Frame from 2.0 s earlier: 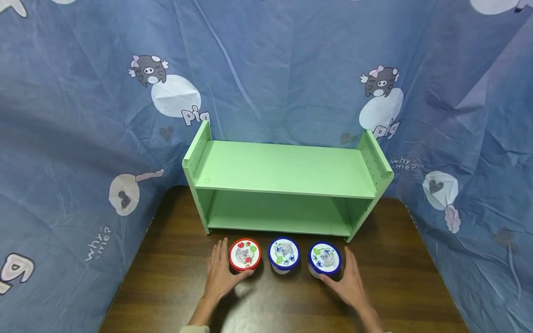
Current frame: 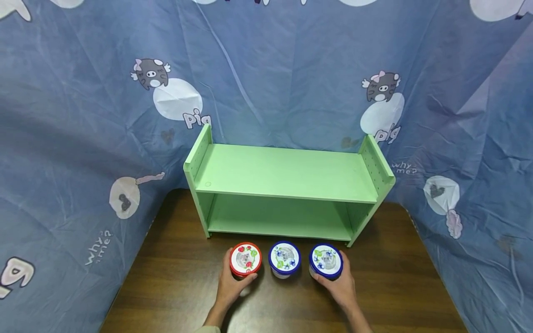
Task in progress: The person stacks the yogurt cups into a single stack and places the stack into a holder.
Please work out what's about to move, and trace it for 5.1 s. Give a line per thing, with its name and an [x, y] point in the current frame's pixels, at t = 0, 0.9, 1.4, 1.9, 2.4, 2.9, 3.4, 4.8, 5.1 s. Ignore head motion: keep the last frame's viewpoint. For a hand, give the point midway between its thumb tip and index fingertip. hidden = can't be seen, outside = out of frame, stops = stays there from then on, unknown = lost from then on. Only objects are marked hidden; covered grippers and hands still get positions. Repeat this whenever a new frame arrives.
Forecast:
yogurt cup with blue lid: [326, 263] [324, 249] [317, 246] [305, 243] [296, 244] [291, 245] stops
right hand: [323, 258] [321, 245] [314, 241] [303, 239] [294, 239] [290, 241] stops

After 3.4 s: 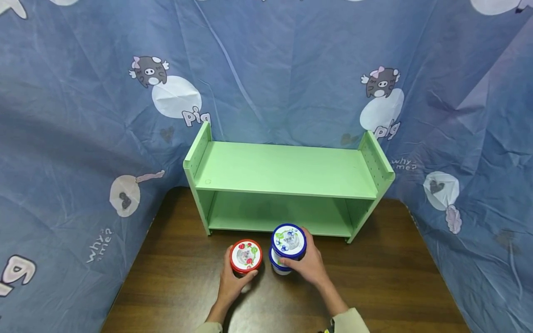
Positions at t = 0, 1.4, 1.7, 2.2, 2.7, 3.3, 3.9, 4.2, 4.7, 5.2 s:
yogurt cup with red lid: [247, 258] [242, 252] [242, 250] [241, 246] [242, 240] [247, 233] [256, 226] [264, 225] [276, 226] [286, 226]
left hand: [243, 253] [240, 248] [239, 245] [240, 241] [240, 235] [245, 228] [254, 221] [261, 220] [272, 219] [282, 220]

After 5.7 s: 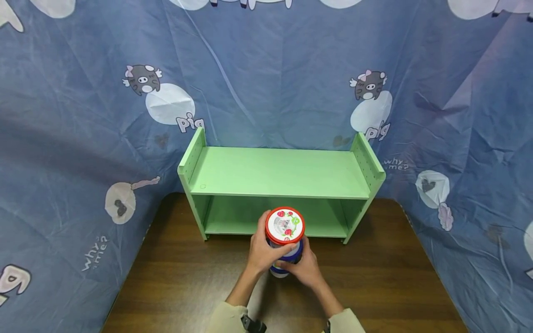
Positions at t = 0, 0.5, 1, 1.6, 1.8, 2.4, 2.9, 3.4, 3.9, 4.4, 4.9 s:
left hand: [279, 224] [280, 224] [280, 223] [279, 224] [277, 224] [272, 231] [268, 238] [267, 246] [267, 251] [269, 253] [269, 256]
right hand: [285, 242] [284, 242] [284, 241] [289, 243] [291, 244] [312, 236] [329, 228] [344, 218] [358, 206] [359, 197] [358, 191]

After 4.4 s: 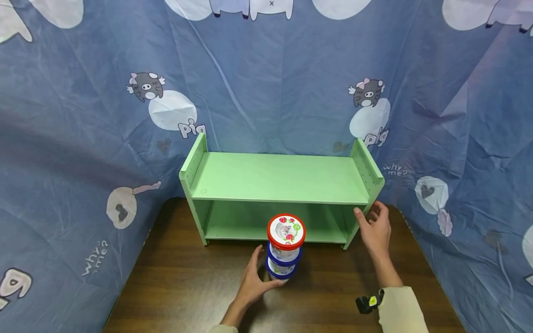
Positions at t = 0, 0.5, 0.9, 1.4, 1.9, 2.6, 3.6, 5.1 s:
yogurt cup with red lid: [286, 237] [286, 237] [286, 237] [286, 237] [286, 237] [285, 239] [283, 226] [279, 180]
yogurt cup with blue lid: [284, 256] [284, 256] [284, 256] [284, 256] [284, 256] [282, 258] [281, 250] [278, 211]
yogurt cup with blue lid: [281, 272] [281, 272] [281, 272] [279, 272] [279, 272] [278, 274] [276, 266] [275, 232]
left hand: [269, 258] [270, 260] [271, 261] [275, 260] [277, 259] [275, 260] [273, 251] [271, 220]

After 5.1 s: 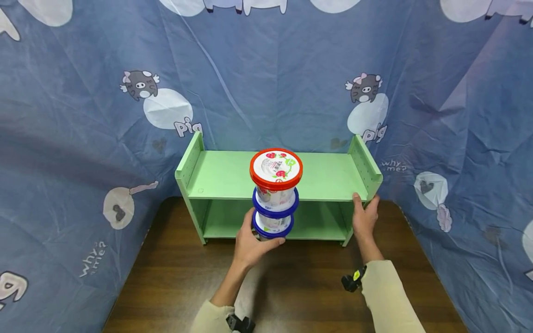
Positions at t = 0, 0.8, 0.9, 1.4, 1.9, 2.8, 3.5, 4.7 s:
yogurt cup with red lid: [276, 179] [277, 143] [277, 139] [280, 123] [286, 114] stops
yogurt cup with blue lid: [275, 210] [276, 181] [276, 177] [278, 161] [284, 151] [284, 147] stops
yogurt cup with blue lid: [272, 231] [273, 205] [273, 202] [277, 186] [281, 178] [281, 172] stops
left hand: [269, 219] [269, 194] [270, 191] [272, 178] [277, 170] [278, 165] [277, 165] [266, 170]

